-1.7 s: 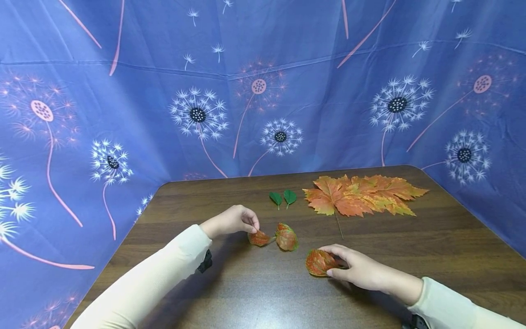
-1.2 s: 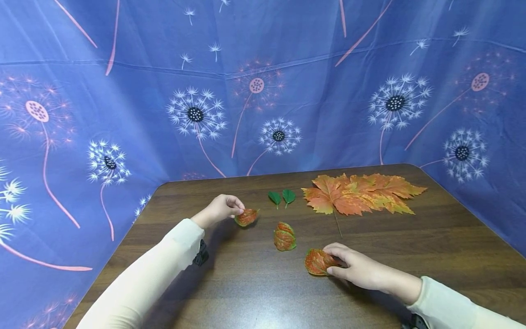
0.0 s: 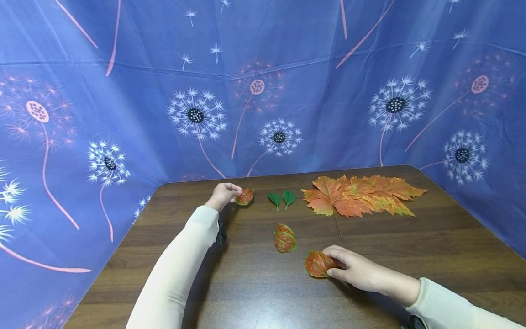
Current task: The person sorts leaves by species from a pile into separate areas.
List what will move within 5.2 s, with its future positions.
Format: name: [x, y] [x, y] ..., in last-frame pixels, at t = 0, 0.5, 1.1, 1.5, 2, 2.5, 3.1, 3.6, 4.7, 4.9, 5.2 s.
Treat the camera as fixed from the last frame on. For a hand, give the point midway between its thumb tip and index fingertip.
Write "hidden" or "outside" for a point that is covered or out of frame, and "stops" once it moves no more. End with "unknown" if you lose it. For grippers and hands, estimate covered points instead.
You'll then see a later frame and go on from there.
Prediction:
left hand: [246, 193] [246, 193] [247, 193] [242, 193] [242, 193] [245, 188] [269, 193] [282, 205] [288, 232] [291, 231] [290, 224]

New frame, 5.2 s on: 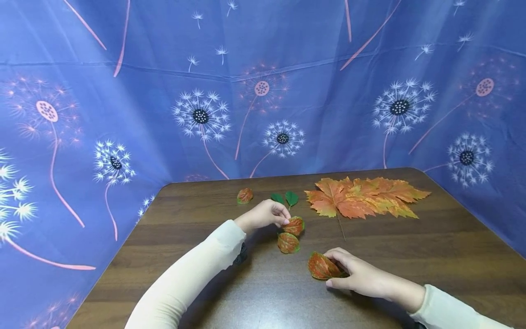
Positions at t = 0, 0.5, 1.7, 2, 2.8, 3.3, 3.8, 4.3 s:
small orange leaf with green edge: [293, 226] [271, 215] [246, 204] stops
left hand: [294, 224] [271, 214] [246, 207] [246, 207] [256, 198] [272, 208] [285, 222] [292, 237]

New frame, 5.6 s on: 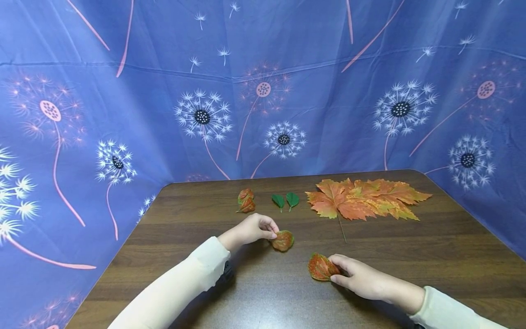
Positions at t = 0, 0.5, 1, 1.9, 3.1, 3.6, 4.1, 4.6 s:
small orange-green leaf: [283, 240] [263, 219] [232, 195] [222, 197] [226, 194] [228, 194] stops
left hand: [282, 237] [262, 218] [228, 196] [221, 199] [226, 194] [227, 193] [230, 197] [230, 199]

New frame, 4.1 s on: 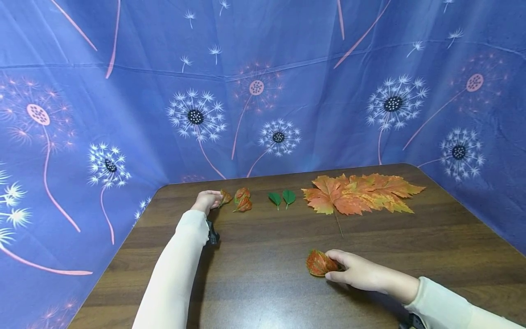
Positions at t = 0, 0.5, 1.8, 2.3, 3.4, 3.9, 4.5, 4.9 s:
round red-orange leaf: [320, 263] [320, 263] [321, 264] [321, 262] [332, 261] [334, 262] [331, 258] [325, 240]
round red-orange leaf: hidden hidden hidden hidden [317, 267] [316, 271] [310, 264] [303, 247]
left hand: [227, 197] [226, 199] [247, 188] [283, 201] [323, 259] [320, 266] [315, 258] [307, 242]
right hand: [327, 274] [327, 273] [336, 272] [337, 271] [344, 273] [346, 274] [343, 270] [336, 253]

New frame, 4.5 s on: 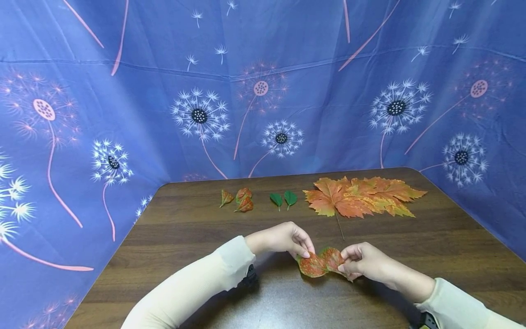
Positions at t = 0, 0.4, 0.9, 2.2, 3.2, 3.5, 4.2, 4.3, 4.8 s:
round red-orange leaf: [333, 260] [327, 242] [323, 233] [276, 205] [242, 201] [231, 206] stops
round red-orange leaf: [311, 265] [305, 248] [299, 238] [248, 204] [218, 205] [213, 207] stops
left hand: [317, 260] [309, 243] [302, 233] [248, 203] [217, 204] [212, 206] stops
right hand: [344, 272] [338, 255] [334, 245] [284, 213] [248, 209] [237, 211] stops

